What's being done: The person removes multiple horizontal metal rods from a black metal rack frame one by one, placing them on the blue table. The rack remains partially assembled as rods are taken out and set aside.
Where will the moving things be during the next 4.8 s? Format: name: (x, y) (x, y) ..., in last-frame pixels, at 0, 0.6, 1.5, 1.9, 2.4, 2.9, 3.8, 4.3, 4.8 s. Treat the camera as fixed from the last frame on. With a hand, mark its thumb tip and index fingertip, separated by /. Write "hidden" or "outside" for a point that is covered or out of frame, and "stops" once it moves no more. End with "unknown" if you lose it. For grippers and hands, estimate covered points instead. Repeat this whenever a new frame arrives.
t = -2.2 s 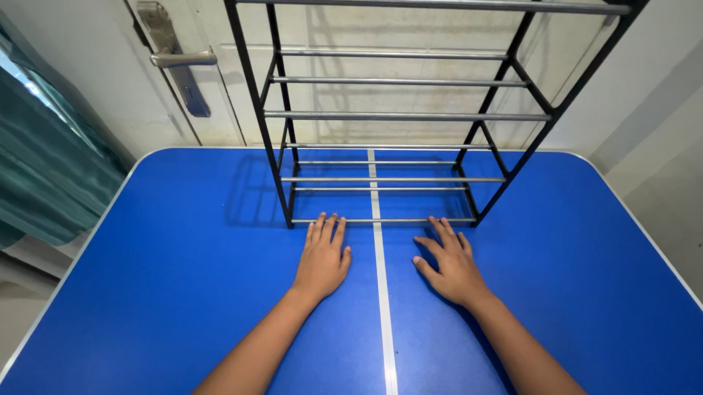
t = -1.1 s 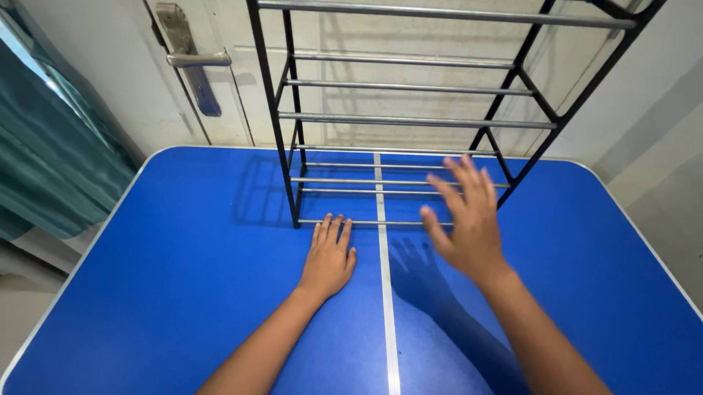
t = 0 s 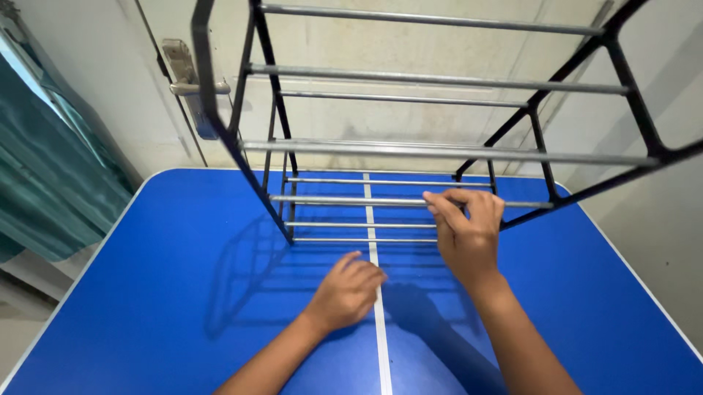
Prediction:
black metal shoe rack: (412, 137) (417, 199) (403, 239) (403, 243) (403, 246) (402, 244) (400, 240) stops
silver metal rod: (434, 20) (447, 136) (427, 278) (430, 292) (432, 298) (427, 298) (429, 297) (431, 297) (408, 281)
silver metal rod: (439, 80) (436, 214) (397, 303) stops
silver metal rod: (445, 153) (427, 285) (395, 327) (393, 329) (389, 314) stops
left hand: (374, 291)/(379, 283) (383, 292)/(402, 265) (364, 336)/(375, 320) (364, 341)/(376, 322) (303, 255)/(303, 252) (311, 195)/(299, 180) (313, 193)/(307, 175) (312, 194)/(310, 173) (293, 190)/(292, 173)
right hand: (432, 207)/(426, 196) (421, 248)/(415, 238) (419, 294)/(413, 285) (407, 289)/(406, 274) (367, 293)/(370, 278) (285, 290)/(290, 274) (282, 288)/(292, 279) (287, 289)/(290, 275) (368, 282)/(371, 238)

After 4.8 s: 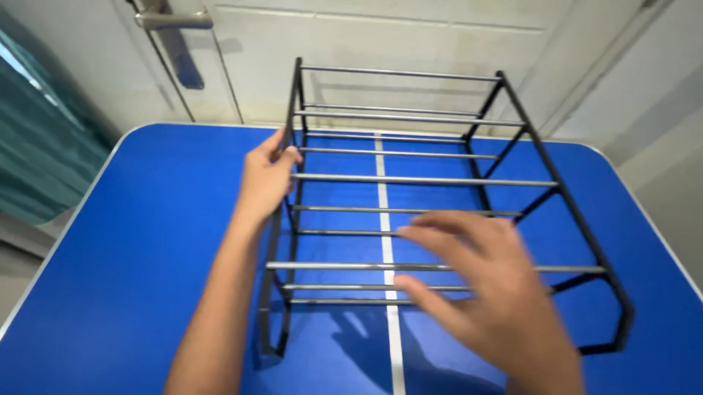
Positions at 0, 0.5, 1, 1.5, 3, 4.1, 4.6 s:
black metal shoe rack: (412, 206) (436, 194) (436, 194) (437, 191) (411, 198) stops
silver metal rod: (435, 268) (435, 268) (424, 265) (418, 259) (387, 266) (259, 104) (225, 203)
left hand: (293, 151)/(290, 129) (348, 243)/(340, 186) (527, 299)/(556, 255) (507, 274)/(519, 265) (489, 269)/(512, 230) (241, 165)/(231, 163) (226, 212)/(220, 210)
right hand: (404, 285)/(411, 231) (651, 248)/(650, 203) (612, 209)/(605, 180) (577, 207)/(580, 183) (564, 263)/(558, 226) (564, 278)/(563, 248) (478, 314)/(472, 289)

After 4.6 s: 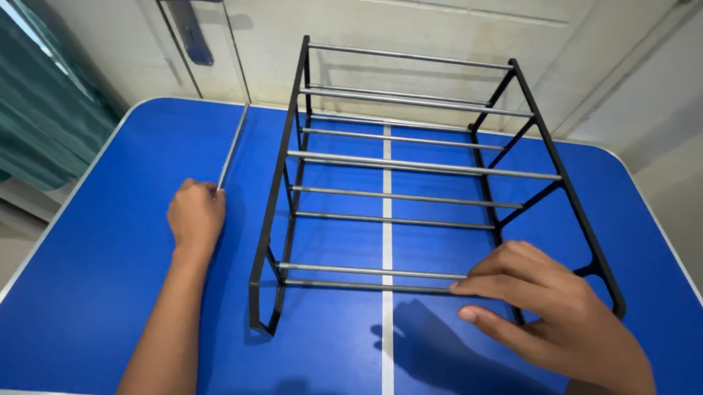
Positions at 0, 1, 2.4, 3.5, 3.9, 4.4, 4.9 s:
silver metal rod: (222, 181) (222, 195) (243, 189) stops
silver metal rod: (412, 274) (400, 273) (417, 272) (418, 270) (409, 268) (409, 268) (396, 268)
left hand: (221, 191)/(216, 188) (229, 190)/(219, 186) (277, 213)/(281, 171) (280, 211)/(281, 173) (271, 206)/(267, 169) (478, 317)/(501, 268) (460, 288)/(478, 276)
right hand: (462, 317)/(458, 291) (383, 284)/(382, 269) (290, 275)/(309, 270) (298, 284)/(304, 252) (555, 259)/(560, 206) (586, 213)/(596, 181) (568, 220)/(581, 187)

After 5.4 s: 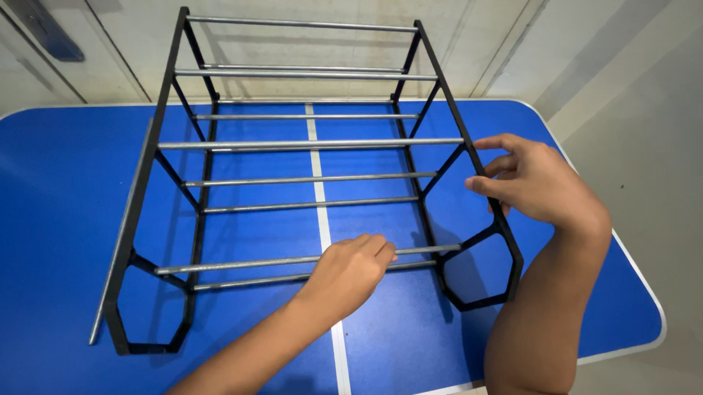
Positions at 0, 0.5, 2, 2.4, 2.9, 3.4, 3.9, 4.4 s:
silver metal rod: (310, 259) (304, 257) (349, 233) (233, 87) (279, 151) (318, 153) (373, 158) (294, 203)
left hand: (387, 261)/(384, 259) (374, 256)/(374, 249) (377, 240)/(386, 224) (279, 181)/(259, 162) (245, 147)/(243, 140) (289, 168)/(308, 172) (323, 204)/(322, 176) (270, 232)/(284, 189)
right hand: (467, 183)/(479, 148) (465, 182)/(475, 146) (463, 177)/(473, 143) (468, 170)/(483, 128) (372, 189)/(379, 149) (376, 159)/(378, 145) (414, 158)/(414, 147) (373, 187)/(373, 178)

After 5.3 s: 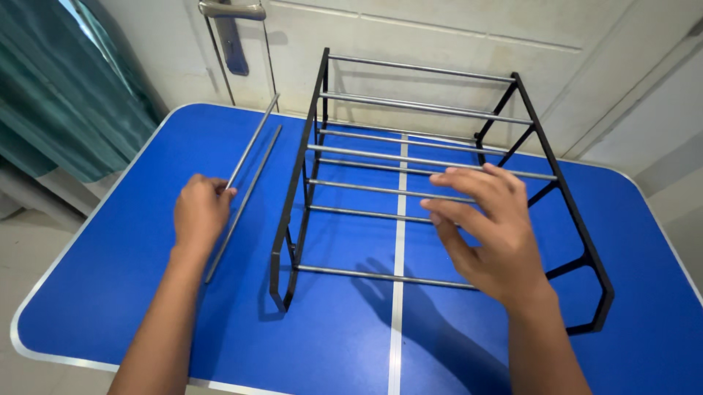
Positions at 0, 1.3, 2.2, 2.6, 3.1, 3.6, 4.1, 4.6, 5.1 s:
silver metal rod: (231, 182) (246, 202) stops
silver metal rod: (409, 280) (409, 280) (410, 284) (418, 286) (424, 294) (427, 297) (429, 299) (427, 299) (415, 296)
left hand: (234, 190)/(226, 185) (250, 205)/(244, 201) (292, 223)/(314, 228) (293, 252)/(315, 246) (304, 242)/(324, 259) (296, 238)/(315, 260) (293, 236)/(310, 257) (293, 236)/(310, 258) (291, 235)/(304, 257)
right hand: (433, 214)/(429, 205) (411, 232)/(403, 224) (336, 285)/(333, 270) (341, 289)/(341, 280) (327, 297)/(335, 285) (314, 303)/(350, 302) (314, 296)/(348, 301) (315, 295)/(349, 300) (321, 289)/(325, 279)

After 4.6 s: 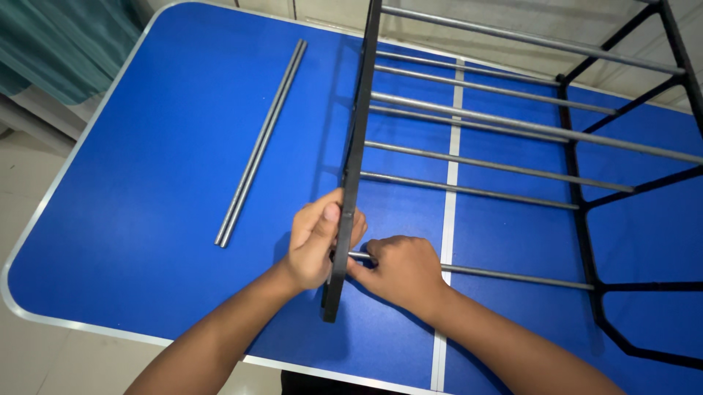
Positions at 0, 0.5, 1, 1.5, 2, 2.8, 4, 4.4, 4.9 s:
black metal shoe rack: (503, 154) (499, 156) (518, 159) (573, 179) (605, 173) (600, 164) (593, 164) (595, 163) (587, 157)
silver metal rod: (468, 271) (456, 268) (466, 275) (466, 275) (449, 267) (437, 261) (439, 258) (436, 254) (434, 254)
left hand: (328, 206)/(346, 232) (321, 202)/(335, 227) (297, 192)/(341, 184) (400, 226)/(403, 198) (502, 285)/(507, 267) (491, 271)/(489, 268) (490, 274)/(487, 269) (483, 267)/(481, 266) (491, 272)/(481, 268)
right hand: (342, 264)/(380, 269) (350, 259)/(354, 248) (550, 318)/(549, 261) outside outside outside outside outside (695, 214)/outside

